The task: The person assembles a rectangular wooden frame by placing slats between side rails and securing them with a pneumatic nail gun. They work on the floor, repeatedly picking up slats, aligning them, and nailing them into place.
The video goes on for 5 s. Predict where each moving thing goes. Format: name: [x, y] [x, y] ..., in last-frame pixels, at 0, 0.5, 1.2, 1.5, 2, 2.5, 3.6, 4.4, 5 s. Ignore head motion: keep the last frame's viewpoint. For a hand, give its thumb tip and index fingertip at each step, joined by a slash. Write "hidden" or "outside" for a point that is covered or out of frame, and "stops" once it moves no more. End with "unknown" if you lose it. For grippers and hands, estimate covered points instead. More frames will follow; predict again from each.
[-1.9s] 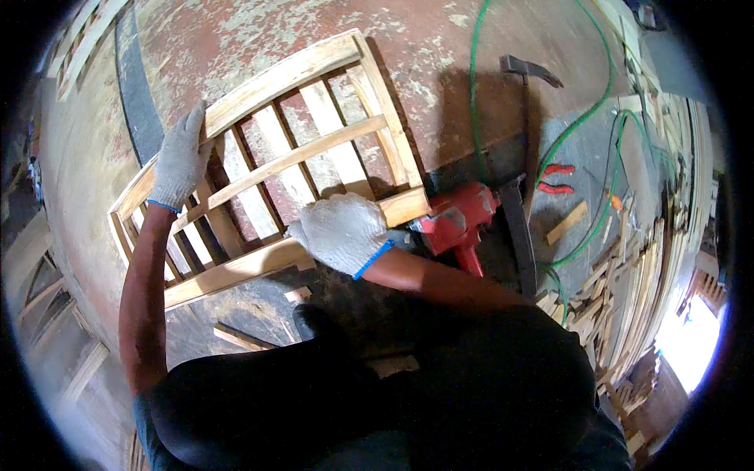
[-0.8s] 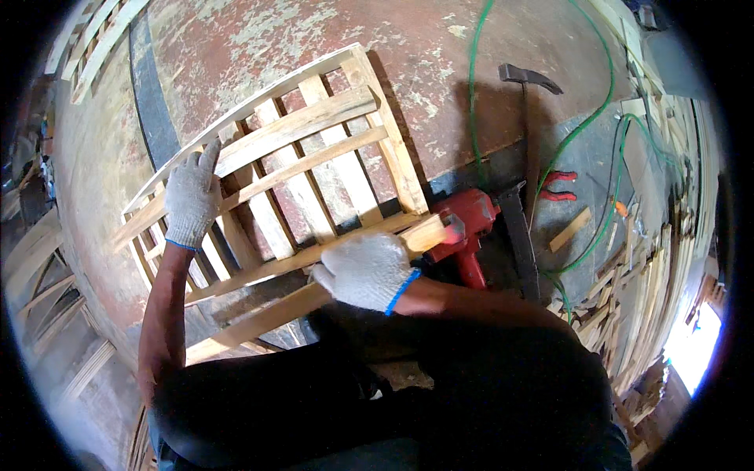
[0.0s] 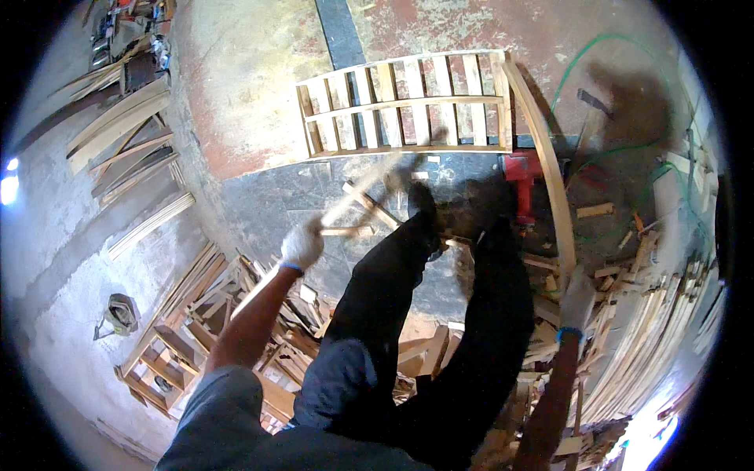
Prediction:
long pale wooden slat: [318, 227] [335, 280] [324, 278] [318, 288] [341, 299] [382, 318] [405, 319] [512, 456] outside
long pale wooden slat: [561, 212] [542, 283] [505, 303] [502, 300] [523, 306] [509, 312] [526, 314] [506, 470] outside
left hand: [316, 229]/[319, 220] [329, 298]/[329, 295] [322, 300]/[320, 293] [318, 303]/[314, 298] [333, 302]/[340, 288] [401, 325]/[407, 318] [420, 362]/[431, 342] [466, 463]/[479, 466] outside
right hand: [572, 271]/[572, 272] [545, 340]/[528, 353] [496, 361]/[474, 366] [490, 354]/[476, 360] [480, 361]/[485, 366] [461, 361]/[467, 366] [452, 369]/[457, 371] outside/[431, 470] outside/[411, 470]

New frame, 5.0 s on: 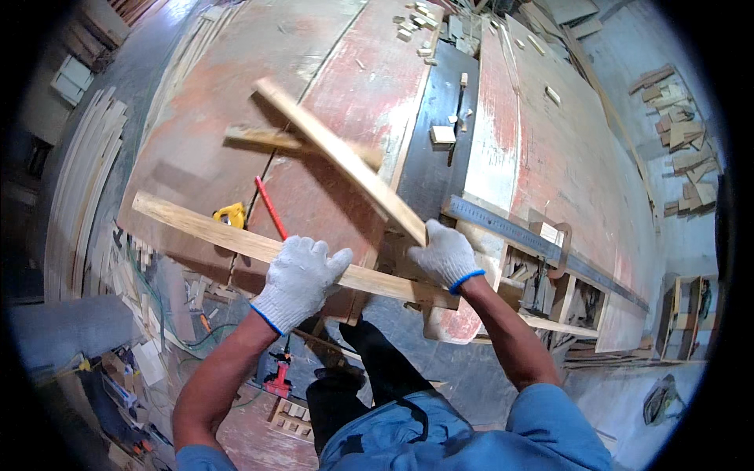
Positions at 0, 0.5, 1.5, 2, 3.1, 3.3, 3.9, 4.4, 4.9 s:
long pale wooden slat: [283, 254] [302, 240] [316, 240] [324, 246] stops
long pale wooden slat: [359, 177] [381, 113] [361, 126] [352, 129] [350, 117] [348, 113] [354, 110] stops
left hand: [330, 279]/[342, 258] [336, 272]/[352, 244] [338, 262]/[355, 228] [388, 356]/[393, 359] [389, 351]/[398, 357] [390, 346]/[397, 342] [337, 117]/[344, 92] [339, 113]/[345, 92] [342, 110]/[347, 90]
right hand: [414, 250]/[431, 240] [432, 148]/[436, 140] [384, 151]/[398, 141] [364, 145]/[377, 137] [362, 134]/[376, 126] [357, 128]/[371, 121] [359, 124]/[373, 117] [358, 122]/[372, 115] [359, 119]/[374, 111]

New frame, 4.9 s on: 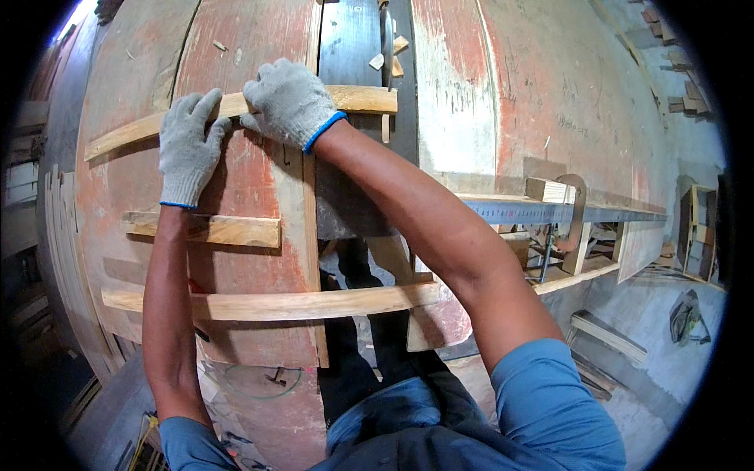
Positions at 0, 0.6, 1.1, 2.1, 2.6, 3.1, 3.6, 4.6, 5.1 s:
long pale wooden slat: [236, 104] [236, 102] [236, 114] [232, 95] [228, 151] [229, 152] [230, 118] [232, 104] [232, 101]
left hand: [220, 120]/[215, 91] [219, 117]/[213, 88] [220, 132]/[212, 103] [222, 110]/[215, 84] [211, 171]/[209, 140] [210, 175]/[213, 139] [209, 139]/[212, 106] [207, 124]/[214, 90] [208, 120]/[216, 88]
right hand: [244, 122]/[260, 98] [244, 118]/[260, 96] [244, 129]/[261, 108] [246, 109]/[262, 90] [244, 171]/[261, 149] [249, 169]/[263, 148] [243, 136]/[260, 114] [243, 121]/[260, 100] [243, 117]/[260, 94]

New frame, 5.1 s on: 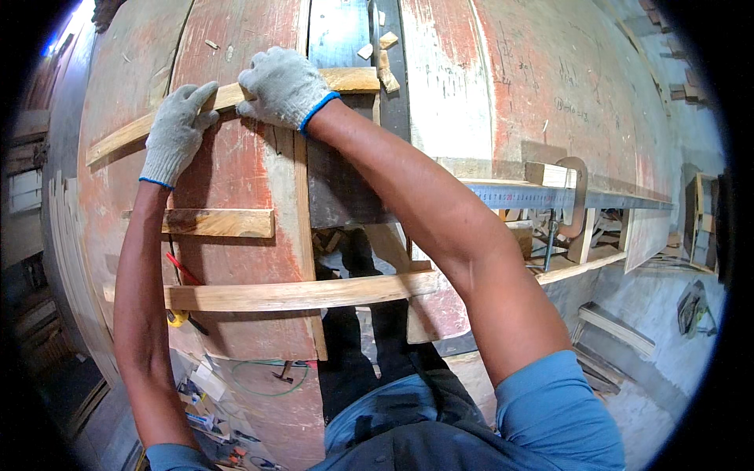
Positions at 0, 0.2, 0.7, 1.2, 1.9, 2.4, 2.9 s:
long pale wooden slat: [262, 297] [262, 297] [262, 297] [231, 303] [227, 122] [233, 117] [235, 109]
long pale wooden slat: [229, 95] [227, 89] [198, 115] [212, 190] [251, 187] stops
left hand: [205, 115]/[212, 83] [206, 108]/[212, 78] [189, 134]/[187, 110] [222, 213]/[215, 177] [205, 143]/[208, 103] [211, 134]/[214, 101] [212, 127]/[215, 93]
right hand: [238, 109]/[254, 87] [238, 104]/[255, 83] [273, 272]/[276, 247] [325, 324]/[322, 297] [252, 135]/[262, 113] [260, 130]/[275, 106] [259, 122]/[276, 99]

